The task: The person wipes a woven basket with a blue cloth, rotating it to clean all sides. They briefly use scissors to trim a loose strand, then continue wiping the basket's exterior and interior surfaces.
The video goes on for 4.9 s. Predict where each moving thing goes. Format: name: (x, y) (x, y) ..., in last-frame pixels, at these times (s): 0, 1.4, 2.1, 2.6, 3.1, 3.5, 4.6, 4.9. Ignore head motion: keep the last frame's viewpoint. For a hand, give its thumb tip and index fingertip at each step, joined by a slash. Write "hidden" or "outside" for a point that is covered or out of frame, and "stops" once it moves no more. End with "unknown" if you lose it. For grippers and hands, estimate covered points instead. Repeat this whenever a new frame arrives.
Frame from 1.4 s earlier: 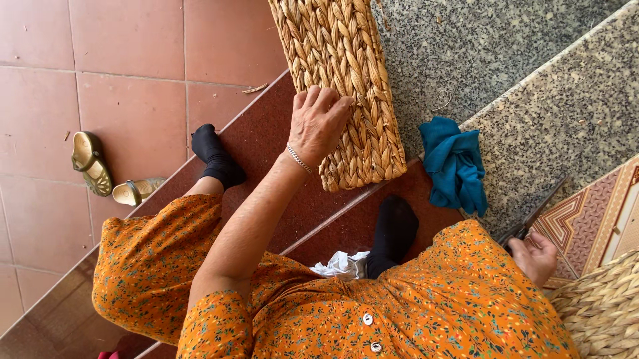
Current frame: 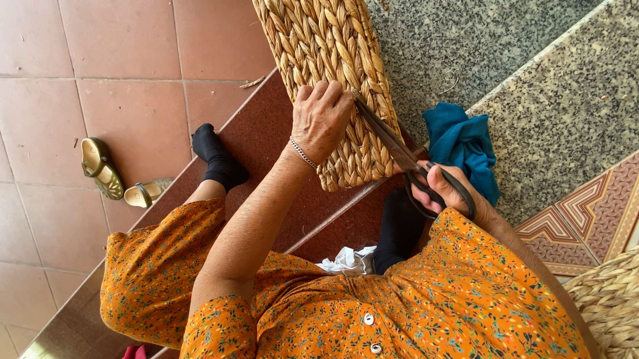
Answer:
woven rectangular basket: (332, 76) (325, 75) (332, 71) (333, 75) (337, 77) (340, 80) (358, 132) (348, 138)
black-handled scissors: (407, 162) (404, 163) (403, 166) (395, 157) (459, 152) (565, 149) hidden hidden
blue cloth: (461, 148) (461, 148) (461, 148) (461, 148) (461, 148) (461, 148) (284, 185) (307, 137)
left hand: (341, 101)/(345, 93) (342, 102)/(340, 99) (341, 100)/(338, 100) (341, 105)/(340, 105) (346, 99)/(344, 101) (308, 138)/(298, 122) (300, 113)/(315, 115) (287, 134)/(301, 134)
right hand: (435, 167)/(400, 168) (410, 170)/(393, 165) (424, 179)/(388, 173) (423, 168)/(380, 172) (451, 175)/(456, 153) (544, 175)/(575, 157) (328, 213)/(305, 191) (347, 146)/(331, 133)

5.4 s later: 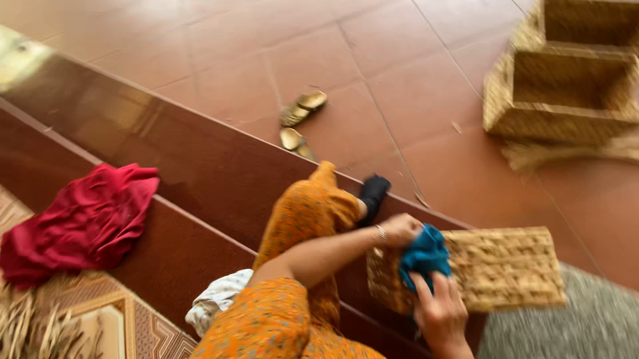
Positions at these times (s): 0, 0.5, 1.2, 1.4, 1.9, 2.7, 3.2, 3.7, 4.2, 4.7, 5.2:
woven rectangular basket: (474, 269) (445, 261) (444, 259) (447, 257) (440, 259) (447, 261) (458, 255) (451, 254) (427, 262) (516, 279) (486, 281)
blue cloth: (425, 256) (537, 258) (553, 248) (522, 244) (525, 255) (546, 259) (445, 278) (497, 276) (545, 338) (568, 292) (513, 271)
left hand: (422, 231)/(423, 234) (401, 227)/(399, 233) (394, 230)/(393, 238) (390, 228)/(390, 237) (389, 229)/(386, 240) (394, 231)/(391, 242) (388, 226)/(386, 235) (411, 222)/(415, 222) (478, 223)/(460, 224) (451, 239)/(453, 242) (445, 240)/(438, 251)
right hand: (425, 292)/(417, 274) (513, 268)/(541, 262) (534, 263)/(550, 251) (483, 260)/(500, 254) (516, 277)/(518, 267) (529, 281)/(548, 262) (433, 294)/(427, 281) (463, 308)/(479, 282) (540, 350)/(529, 327) (531, 311)/(557, 297) (515, 301)/(519, 282)

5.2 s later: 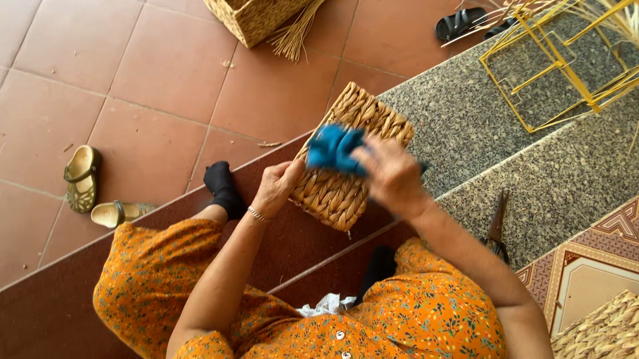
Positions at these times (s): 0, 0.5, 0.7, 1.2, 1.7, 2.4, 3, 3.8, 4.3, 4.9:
woven rectangular basket: (347, 165) (349, 133) (335, 152) (329, 157) (333, 157) (330, 149) (335, 147) (336, 144) (343, 136) (334, 153)
blue cloth: (337, 151) (309, 192) (334, 151) (346, 121) (339, 114) (354, 96) (365, 98) (350, 106) (307, 160) (356, 109)
left hand: (299, 162)/(304, 174) (287, 141)/(295, 157) (281, 149)/(282, 168) (282, 152)/(289, 166) (285, 153)/(293, 166) (282, 151)/(291, 163) (286, 150)/(294, 162) (289, 148)/(297, 156) stops
right hand: (367, 164)/(356, 150) (336, 205)/(317, 196) (362, 159)/(345, 142) (350, 146)/(350, 107) (348, 136)/(341, 106) (364, 111)/(356, 89) (375, 115)/(367, 91) (362, 122)/(354, 96) (323, 178)/(306, 160) (366, 126)/(362, 99)

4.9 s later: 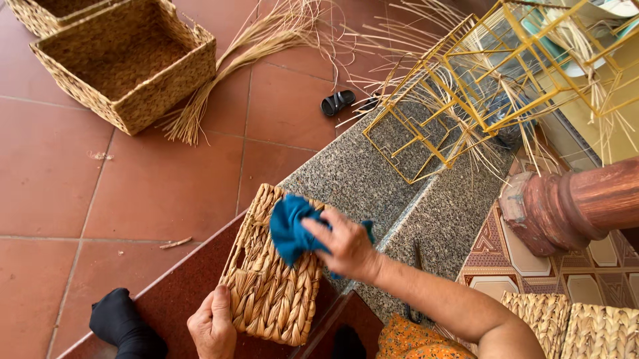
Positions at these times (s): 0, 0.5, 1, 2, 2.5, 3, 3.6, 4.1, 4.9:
woven rectangular basket: (278, 269) (276, 248) (270, 255) (283, 243) (300, 264) (303, 265) (293, 276) (279, 289) (284, 283)
blue cloth: (298, 227) (271, 264) (280, 214) (266, 295) (364, 199) (391, 219) (280, 285) (323, 239) (307, 257)
left hand: (220, 290)/(230, 288) (229, 283)/(241, 290) (228, 286)/(240, 294) (218, 286)/(231, 300) (234, 294)/(245, 306) (252, 273)/(257, 282) (220, 351)/(236, 344) (216, 354)/(233, 343) (218, 353)/(236, 338)
right hand: (312, 239)/(303, 218) (291, 265)/(274, 253) (300, 230)/(290, 197) (294, 306)/(273, 293) (367, 209)/(371, 191) (398, 211)/(390, 202) (303, 322)/(297, 287) (327, 260)/(327, 241) (321, 286)/(317, 268)

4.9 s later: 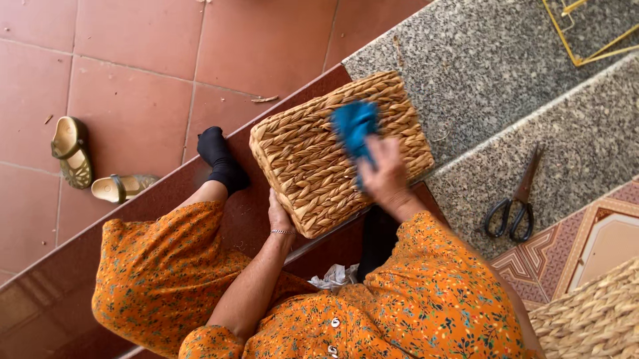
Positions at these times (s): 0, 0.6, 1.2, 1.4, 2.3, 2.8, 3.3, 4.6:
woven rectangular basket: (339, 155) (324, 160) (311, 132) (320, 135) (348, 134) (350, 139) (338, 150) (352, 143)
blue cloth: (356, 130) (413, 131) (424, 128) (424, 144) (279, 182) (309, 146) (401, 111) (293, 174)
left hand: (269, 189)/(288, 185) (258, 190)/(267, 184) (222, 131)/(246, 120) (242, 141)/(259, 128) (262, 166)/(252, 150) (263, 164)/(253, 150) (262, 167)/(254, 153) (270, 162)/(263, 147)
right hand: (363, 163)/(364, 144) (419, 138)/(434, 120) (414, 132)/(432, 107) (420, 143)/(434, 123) (304, 203)/(288, 196) (329, 166)/(319, 159) (416, 125)/(431, 106) (315, 196)/(304, 184)

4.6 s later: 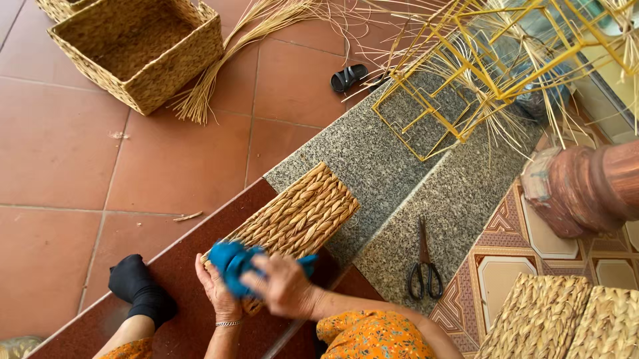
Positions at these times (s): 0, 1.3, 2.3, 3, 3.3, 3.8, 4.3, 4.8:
woven rectangular basket: (285, 229) (289, 256) (294, 226) (269, 234) (271, 226) (261, 229) (267, 225) (272, 227)
blue cloth: (238, 265) (332, 203) (258, 282) (269, 220) (244, 242) (313, 185) (301, 174) (281, 203)
left hand: (210, 265)/(199, 254) (223, 278)/(212, 269) (218, 264)/(210, 253) (203, 264)/(192, 255) (207, 259)/(194, 249) (219, 253)/(204, 243) (222, 251)/(208, 238) (226, 250)/(212, 236)
right hand: (263, 281)/(249, 272) (324, 233)/(315, 214) (286, 285)/(274, 280) (284, 239)/(278, 227) (273, 247)/(260, 241) (322, 198)/(329, 181) (307, 193)/(313, 179) (304, 212)/(297, 196)

